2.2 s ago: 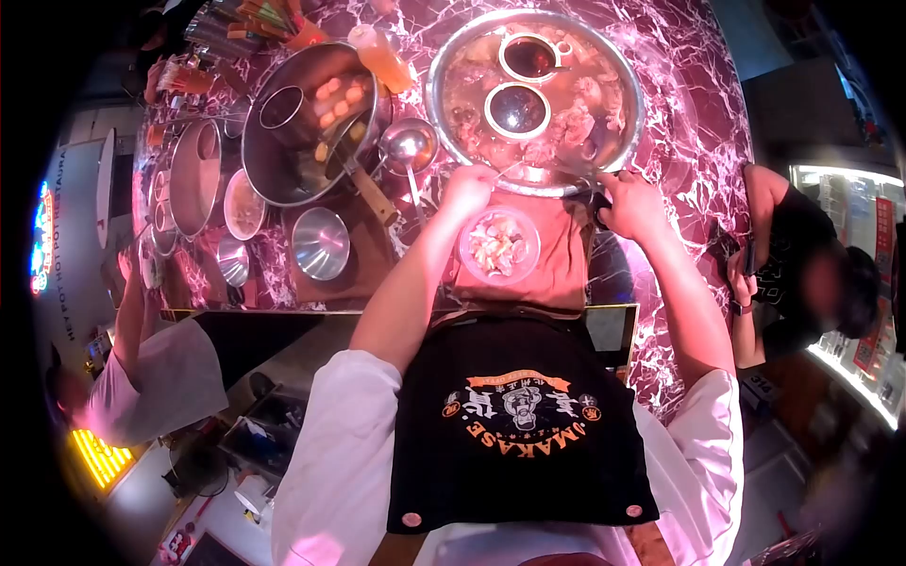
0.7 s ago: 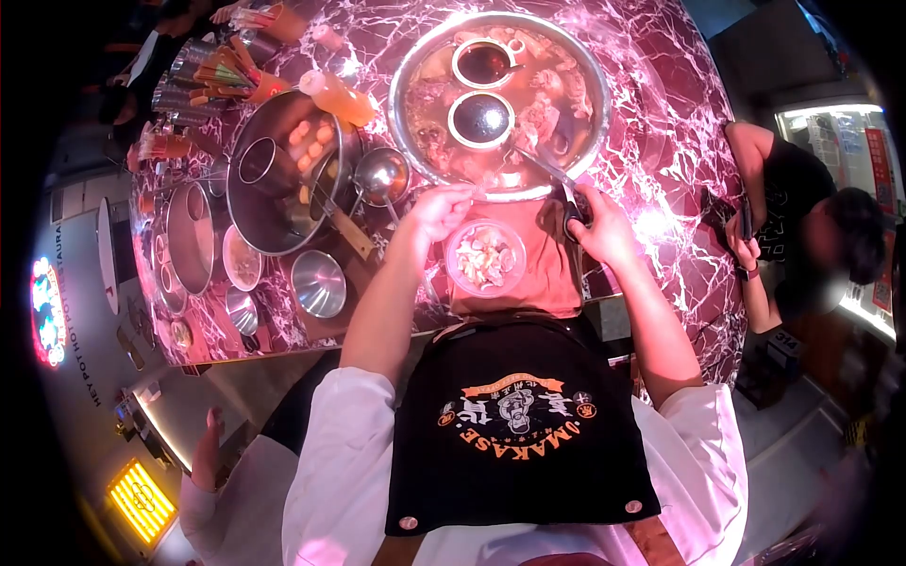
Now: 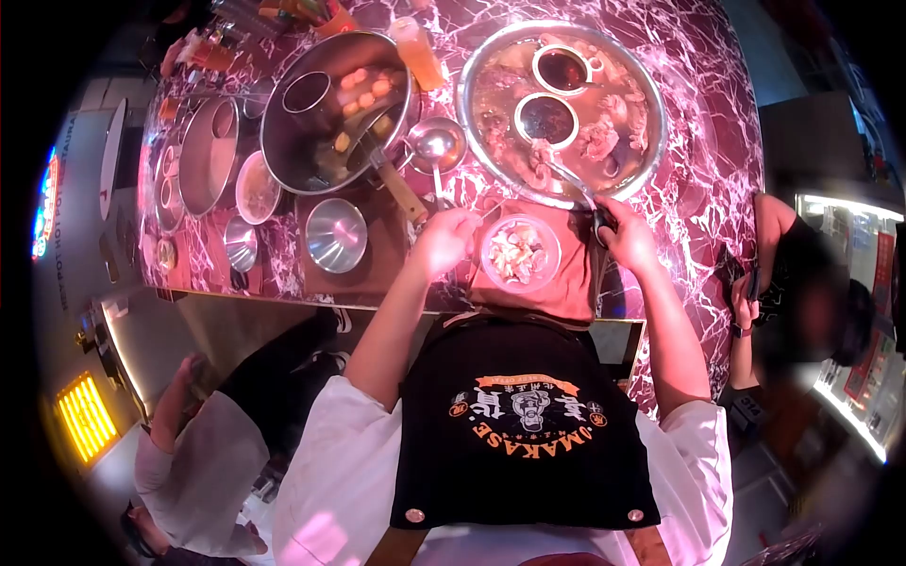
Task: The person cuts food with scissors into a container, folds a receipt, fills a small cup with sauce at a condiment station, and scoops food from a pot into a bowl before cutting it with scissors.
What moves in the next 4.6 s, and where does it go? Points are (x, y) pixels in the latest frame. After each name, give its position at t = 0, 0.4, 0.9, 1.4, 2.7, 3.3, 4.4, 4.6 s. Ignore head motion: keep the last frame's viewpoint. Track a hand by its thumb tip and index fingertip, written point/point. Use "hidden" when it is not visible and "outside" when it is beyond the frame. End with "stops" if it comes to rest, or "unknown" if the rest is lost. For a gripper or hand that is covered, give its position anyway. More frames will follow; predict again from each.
black-handled kitchen scissors: (585, 192) (564, 189) (560, 190) (560, 187) (575, 298) (641, 188) (634, 178) (626, 171)
thin bamboo skewer: hidden hidden (499, 177) (495, 172) hidden (543, 157) (582, 147) (584, 144)
left hand: (475, 222)/(481, 226) (475, 211)/(478, 212) (487, 196)/(492, 197) (484, 194)/(491, 192) (426, 301)/(427, 292) (521, 167)/(524, 161) (561, 158)/(564, 161) (566, 159)/(570, 163)
right hand: (604, 232)/(600, 199) (590, 221)/(580, 189) (585, 229)/(581, 196) (590, 220)/(577, 190) (607, 337)/(595, 304) (644, 233)/(660, 205) (626, 217)/(647, 192) (616, 208)/(637, 184)

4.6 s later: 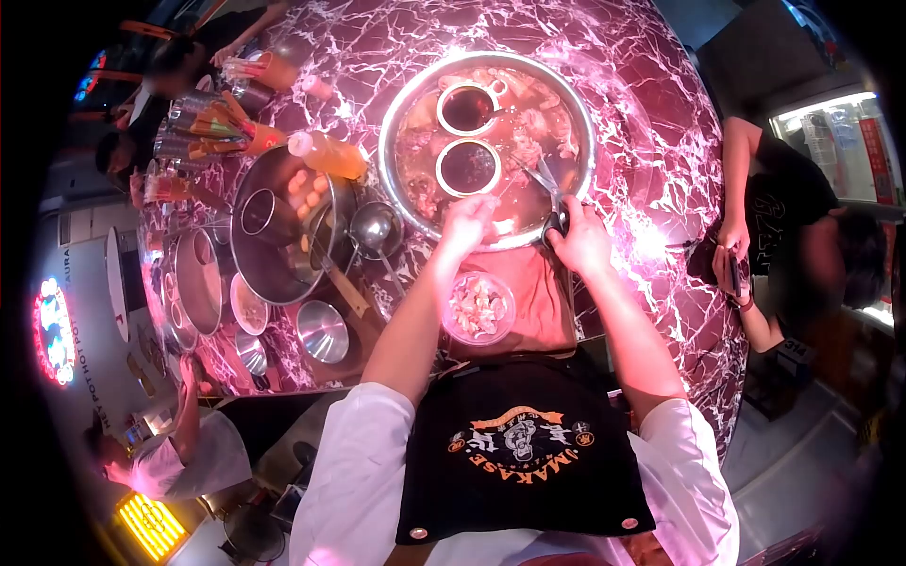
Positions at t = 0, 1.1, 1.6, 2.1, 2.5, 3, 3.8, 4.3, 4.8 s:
black-handled kitchen scissors: (553, 191) (572, 222) (525, 351) (505, 360) (504, 355) (521, 356) (521, 258) (518, 238) (488, 235)
thin bamboo skewer: (505, 180) (460, 197) (447, 356) (443, 366) (446, 367) hidden hidden (438, 242) (418, 235)
left hand: (491, 203)/(498, 204) (442, 228)/(452, 226) (433, 372)/(443, 371) (434, 382)/(442, 382) (437, 383)/(447, 384) (413, 377)/(419, 376) (399, 299)/(402, 287) (422, 273)/(427, 265) (410, 267)/(412, 257)
right hand: (555, 232)/(570, 200) (601, 272)/(599, 233) (567, 373)/(545, 354) (541, 389)/(520, 363) (540, 384)/(519, 360) (553, 388)/(541, 355) (552, 291)/(546, 257) (550, 272)/(537, 240) (515, 268)/(504, 235)

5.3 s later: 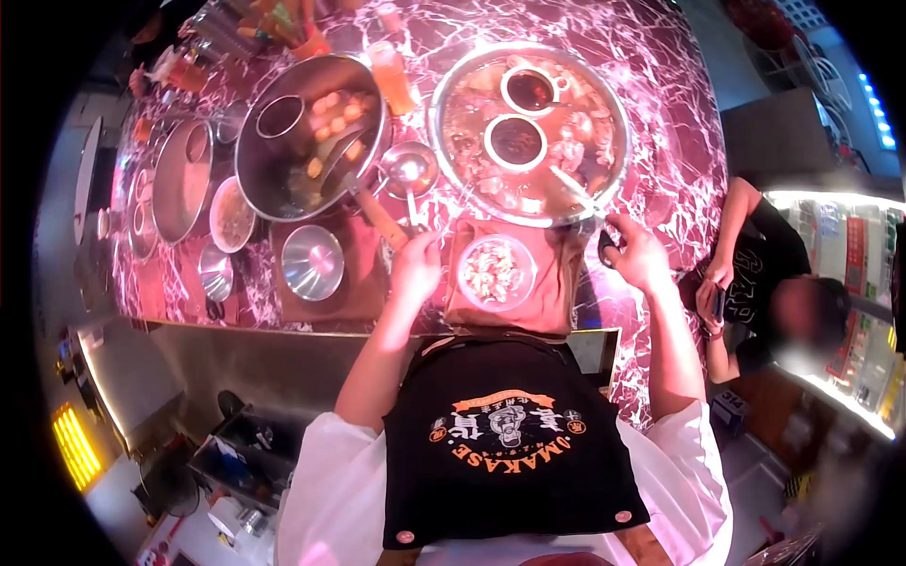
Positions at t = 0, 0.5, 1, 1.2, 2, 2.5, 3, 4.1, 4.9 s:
black-handled kitchen scissors: (595, 209) (620, 175) (632, 173) (648, 179) (632, 150) (625, 146) (620, 149) (544, 322) (522, 364)
thin bamboo skewer: (477, 193) (491, 200) (554, 161) (556, 161) (570, 158) (554, 142) (566, 146) hidden hidden
small piece of braised meat: hidden hidden (587, 145) (589, 139) (593, 131) (586, 125) (583, 130) (492, 274) hidden
left hand: (435, 244)/(438, 232) (477, 214)/(479, 205) (535, 178)/(539, 176) (538, 176)/(541, 174) (550, 174)/(554, 172) (534, 163)/(538, 158) (552, 160)/(555, 158) (462, 306)/(469, 294) (412, 340)/(414, 329)
right hand: (609, 248)/(612, 216) (633, 204)/(637, 184) (640, 208)/(645, 186) (653, 216)/(659, 187) (647, 187)/(646, 163) (643, 182)/(638, 159) (635, 190)/(633, 165) (590, 340)/(580, 295) (575, 363)/(561, 327)

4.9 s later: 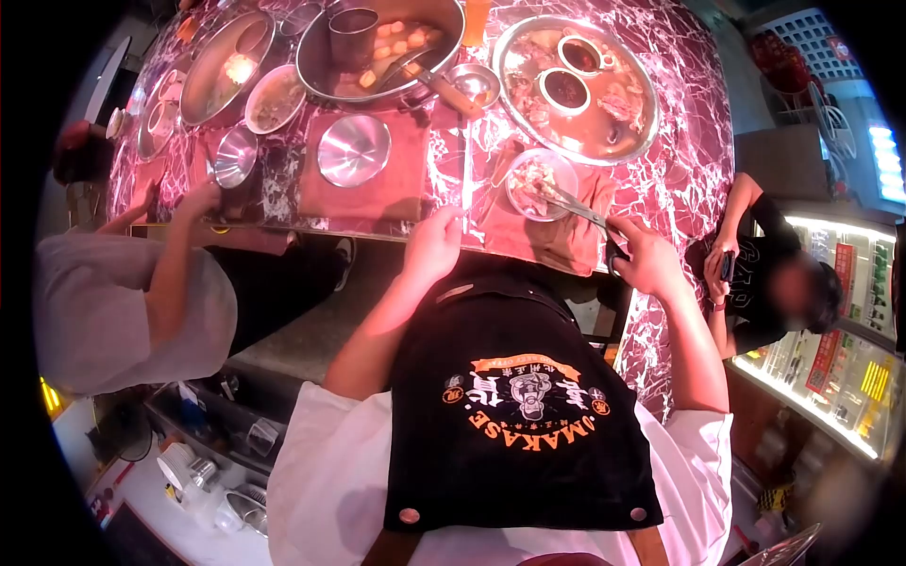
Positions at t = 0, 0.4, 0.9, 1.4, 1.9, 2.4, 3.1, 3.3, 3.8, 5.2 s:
black-handled kitchen scissors: (597, 221) (597, 223) (617, 189) (602, 180) (555, 226) (515, 237) hidden hidden hidden hidden
clear round plastic food container: (541, 185) (541, 185) (540, 184) (540, 185) (399, 266) (320, 338) (237, 430) (209, 416) (139, 339) (159, 193)
left hand: (458, 224)/(459, 216) (486, 189)/(487, 178) (506, 198)/(510, 180) (511, 193)/(513, 197) (373, 292)/(376, 297) (317, 369)/(321, 371) (247, 449)/(251, 447) (218, 435)/(222, 434) (139, 351)/(144, 356) (153, 182)/(158, 181)
right hand: (623, 260)/(613, 222) (617, 264)/(608, 226) (608, 232)/(616, 200) (589, 220)/(599, 194) (562, 225)/(570, 207) (371, 290)/(367, 282) (269, 365)/(267, 357) (239, 374)/(237, 367) (167, 363)/(167, 355) (130, 212)/(135, 207)

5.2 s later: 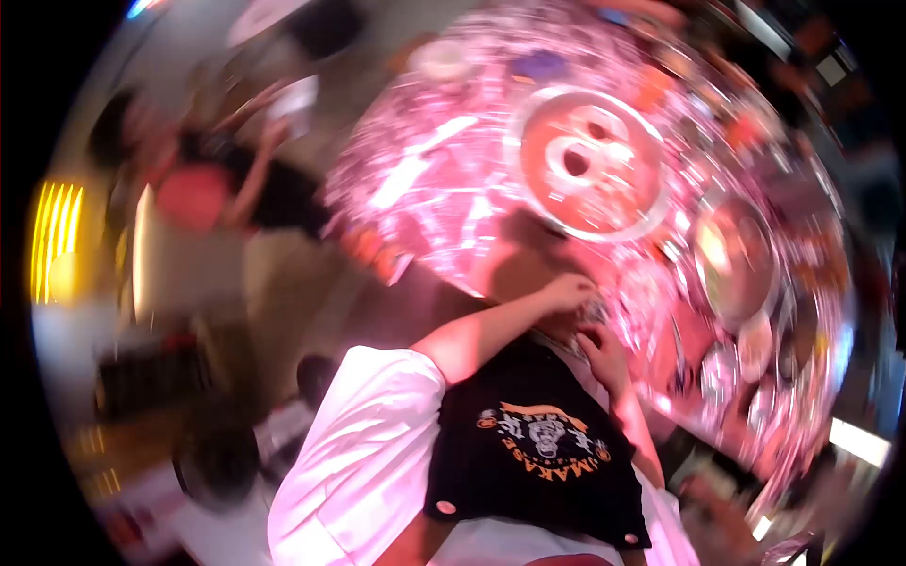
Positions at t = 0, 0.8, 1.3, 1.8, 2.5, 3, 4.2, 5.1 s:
clear round plastic food container: (583, 311) hidden hidden (645, 289) stops
clear round plastic lid: hidden outside (343, 544) (382, 391) (647, 284) stops
left hand: (589, 294)/(591, 295) outside outside (400, 428)/(396, 424) (412, 350)/(411, 347) (339, 341)/(342, 345) (322, 322)/(323, 330) (275, 304)/(280, 315)
right hand: (578, 339)/(579, 331) (398, 399)/(396, 395) (380, 448)/(378, 436) (400, 385)/(403, 380) (662, 304)/(661, 305) (482, 239)/(489, 248) (357, 257)/(361, 261) (256, 254)/(262, 251)

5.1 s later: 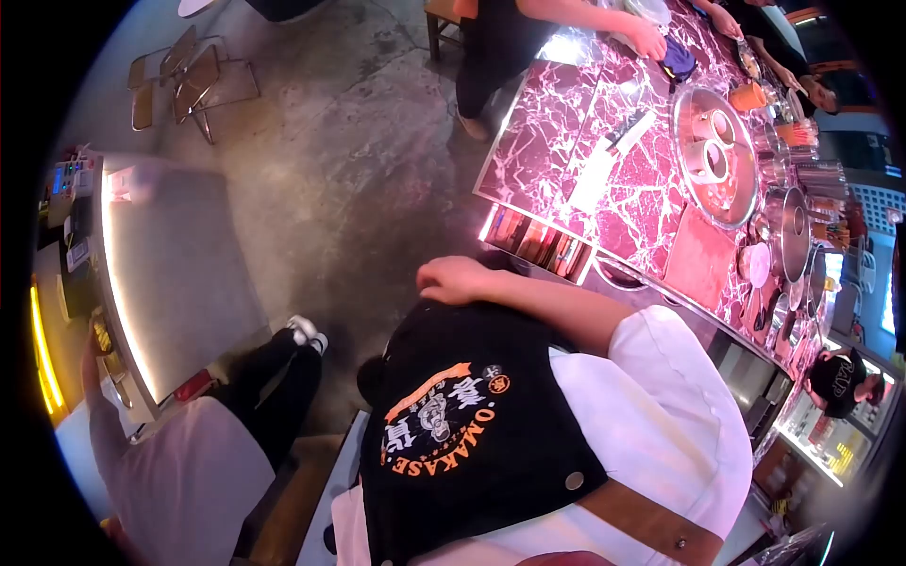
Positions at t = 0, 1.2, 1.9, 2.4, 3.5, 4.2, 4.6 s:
small white paper receipt: hidden hidden (67, 184) (66, 185) hidden (126, 109) (140, 110)
left hand: (399, 337)/(406, 347) (142, 202)/(146, 205) (69, 186)/(68, 189) (64, 189)/(64, 192) unknown
right hand: (428, 294)/(428, 285) (219, 129)/(224, 123) (172, 106)/(176, 104) unknown

